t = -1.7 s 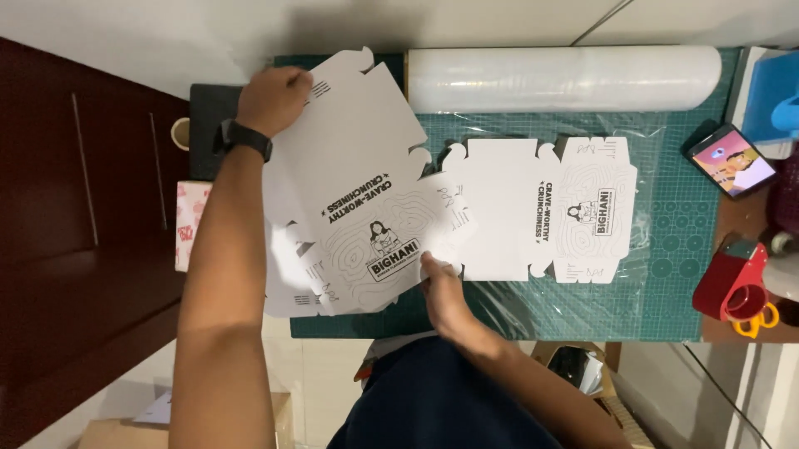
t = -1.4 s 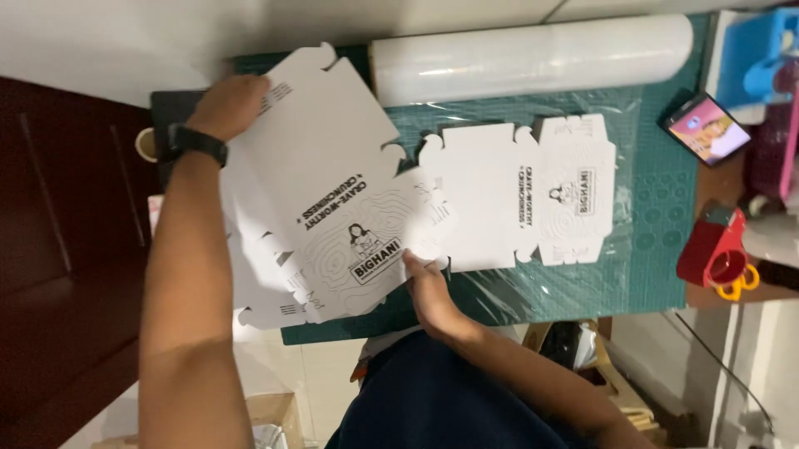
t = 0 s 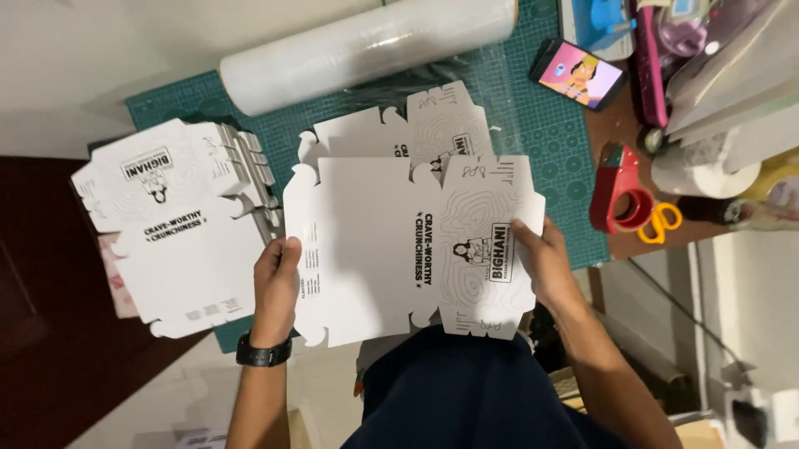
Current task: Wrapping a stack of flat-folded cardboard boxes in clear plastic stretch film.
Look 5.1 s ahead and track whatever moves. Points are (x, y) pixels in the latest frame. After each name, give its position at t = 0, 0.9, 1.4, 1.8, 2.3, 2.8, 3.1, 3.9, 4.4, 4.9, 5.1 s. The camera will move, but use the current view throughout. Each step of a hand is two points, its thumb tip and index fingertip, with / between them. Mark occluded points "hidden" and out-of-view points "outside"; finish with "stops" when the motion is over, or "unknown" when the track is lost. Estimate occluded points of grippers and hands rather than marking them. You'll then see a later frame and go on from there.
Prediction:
bundle of flat white printed boxes: (412, 249) (388, 235) (438, 206) (458, 191) (444, 191) (428, 230) (420, 223) (448, 214) stops
left hand: (290, 242)/(301, 251) (326, 289)/(299, 270) (402, 252)/(366, 188) (391, 248)/(374, 206) (374, 238)/(356, 205) (331, 268)/(300, 233) (336, 237)/(337, 221) (355, 248)/(311, 229) (351, 246)/(320, 230) stops
right hand: (498, 216)/(501, 203) (459, 264)/(435, 190) (399, 264)/(371, 210) (627, 123)/(638, 89) (510, 169)/(506, 123) (553, 201)/(542, 162) (491, 216)/(487, 182) (531, 215)/(569, 126) (524, 193)/(540, 146) (526, 192)/(539, 152) (525, 194)/(537, 153)

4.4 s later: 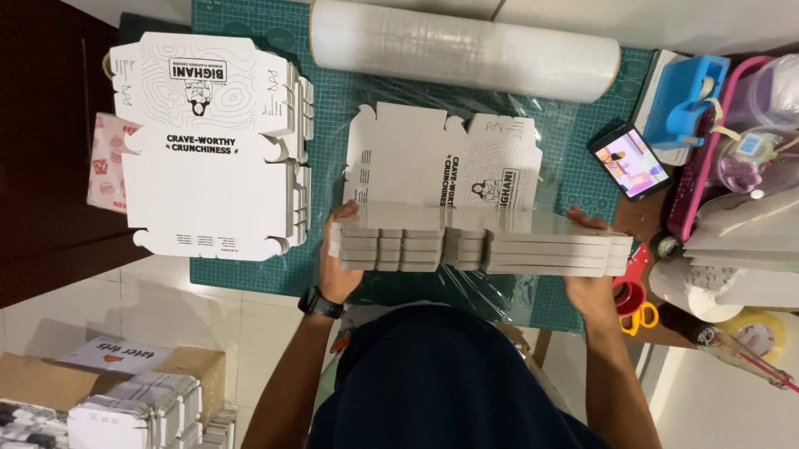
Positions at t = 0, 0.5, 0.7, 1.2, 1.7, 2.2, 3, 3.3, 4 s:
bundle of flat white printed boxes: (478, 244) (476, 245) (476, 244) (472, 242) (472, 242) (478, 238) (459, 210) (456, 180) (450, 181)
left hand: (372, 236)/(351, 210) (369, 234)/(351, 209) (369, 234)/(350, 209) (368, 232)/(348, 206) (368, 229)/(347, 200) (361, 238)/(335, 193) (375, 215)/(355, 194) (378, 184)/(361, 170) (372, 191)/(351, 193)
right hand: (549, 253)/(582, 218) (555, 254)/(581, 224) (553, 256)/(580, 225) (550, 254)/(578, 226) (547, 255)/(578, 229) (542, 255)/(606, 213) (528, 206)/(540, 197) (521, 165)/(530, 161) (515, 162)/(530, 161)

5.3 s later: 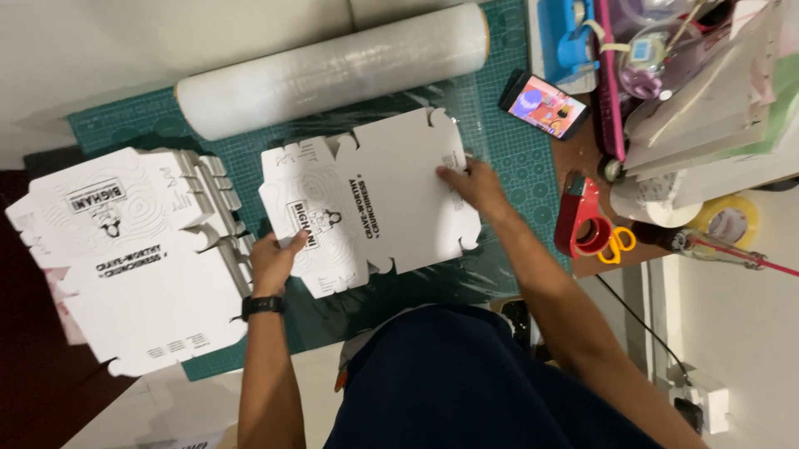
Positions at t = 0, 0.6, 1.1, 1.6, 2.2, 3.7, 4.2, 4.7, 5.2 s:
bundle of flat white printed boxes: (129, 259) (129, 259) (129, 259) (129, 259) (129, 259) (120, 262) (122, 287) (105, 294) (91, 304)
left hand: (308, 235)/(298, 242) (317, 253)/(303, 261) (303, 221)/(285, 223) (294, 225)/(290, 226) (308, 311)/(297, 291) (190, 343)/(225, 333) (126, 387)/(163, 373) outside/(83, 386) (57, 388)/(97, 372)
right hand: (435, 172)/(450, 169) (441, 202)/(459, 202) (435, 183)/(456, 185) (442, 181)/(463, 177) (489, 187)/(502, 176) (185, 179)/(187, 160) (97, 212)/(115, 187) (86, 220)/(108, 191) outside/(70, 214)

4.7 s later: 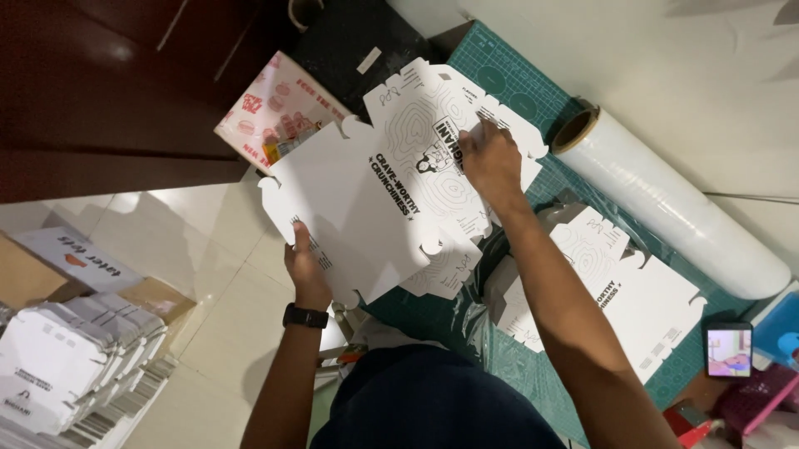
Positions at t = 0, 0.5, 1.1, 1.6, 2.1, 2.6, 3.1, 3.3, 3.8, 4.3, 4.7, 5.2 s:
bundle of flat white printed boxes: (393, 185) (393, 189) (413, 265) (597, 359) (607, 316) (599, 310) (600, 314) (603, 315) (581, 306) (605, 318) (601, 315) (609, 321)
left hand: (300, 193)/(287, 226) (293, 219)/(302, 224) (308, 276)/(304, 273) (548, 300)/(515, 284) (590, 276)/(531, 255) (546, 264)/(518, 252) (531, 274)/(509, 278) (530, 275)/(509, 279) (548, 286)/(523, 283) (566, 297)/(524, 284) (541, 282)/(513, 278) (544, 307)/(509, 303)
right hand: (459, 130)/(481, 122) (451, 103)/(477, 127) (505, 219)/(519, 219) (685, 385)/(667, 379) (695, 344)/(673, 345) (696, 344)/(673, 344) (715, 361)/(679, 354) (722, 366)/(685, 357) (723, 366)/(716, 368) (684, 363)/(675, 358) (692, 367)/(676, 360) (683, 378)/(669, 371)

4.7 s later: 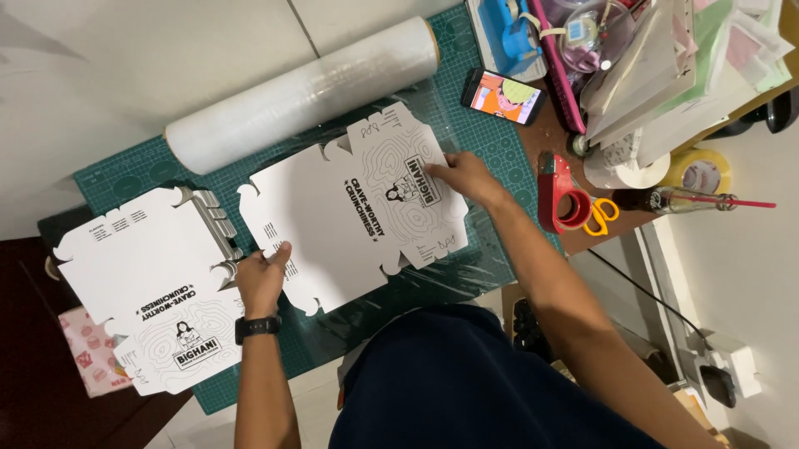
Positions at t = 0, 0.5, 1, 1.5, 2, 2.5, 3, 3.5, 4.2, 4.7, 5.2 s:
left hand: (284, 248)/(278, 264) (289, 267)/(288, 284) (289, 268)/(289, 283) (300, 283)/(300, 294) (300, 281)/(291, 288) (297, 276)/(282, 274) (271, 236)/(258, 242) (278, 217)/(270, 226) (271, 229)/(266, 243) (267, 224)/(257, 219) (264, 226)/(254, 221)
right hand: (423, 168)/(436, 166) (425, 184)/(443, 177) (426, 186)/(448, 177) (430, 200)/(450, 191) (425, 205)/(451, 191) (432, 203)/(454, 200) (421, 151)/(435, 155) (399, 139)/(418, 143) (405, 144)/(420, 153) (402, 130)/(414, 137) (413, 128)/(420, 137)

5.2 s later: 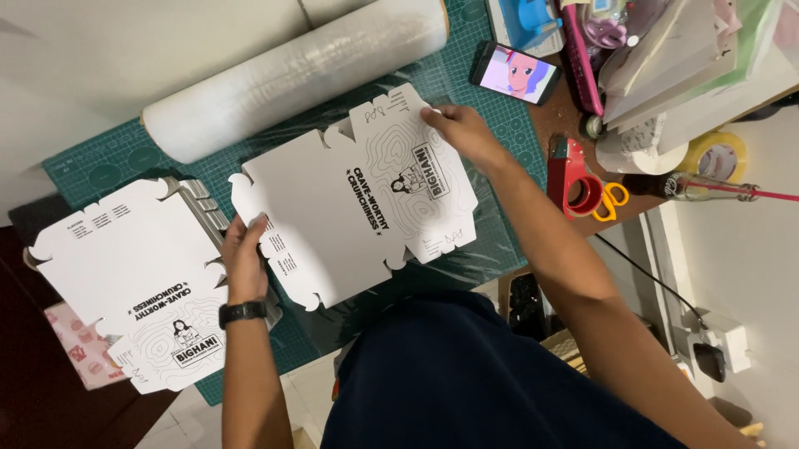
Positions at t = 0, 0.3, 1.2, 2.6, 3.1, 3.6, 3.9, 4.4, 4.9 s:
bundle of flat white printed boxes: (357, 198) (358, 198) (351, 198) (370, 188) stops
bundle of flat white printed boxes: (135, 284) (135, 284) (135, 284) (135, 284) (135, 284) (135, 284) (135, 284) (143, 295) (127, 298)
left hand: (263, 220)/(251, 213) (282, 233)/(268, 247) (240, 240)/(271, 223) (252, 298)/(254, 274) (207, 374)/(215, 355) (186, 391)/(200, 373) (176, 378)/(202, 373) (137, 383)/(159, 387) (112, 381)/(132, 376)
right hand: (422, 111)/(429, 119) (424, 134)/(434, 148) (451, 130)/(440, 145) (478, 123)/(472, 117) (480, 179)/(479, 156) (391, 244)/(392, 223) (234, 244)/(223, 222) (131, 175)/(146, 158) (98, 192)/(145, 168)

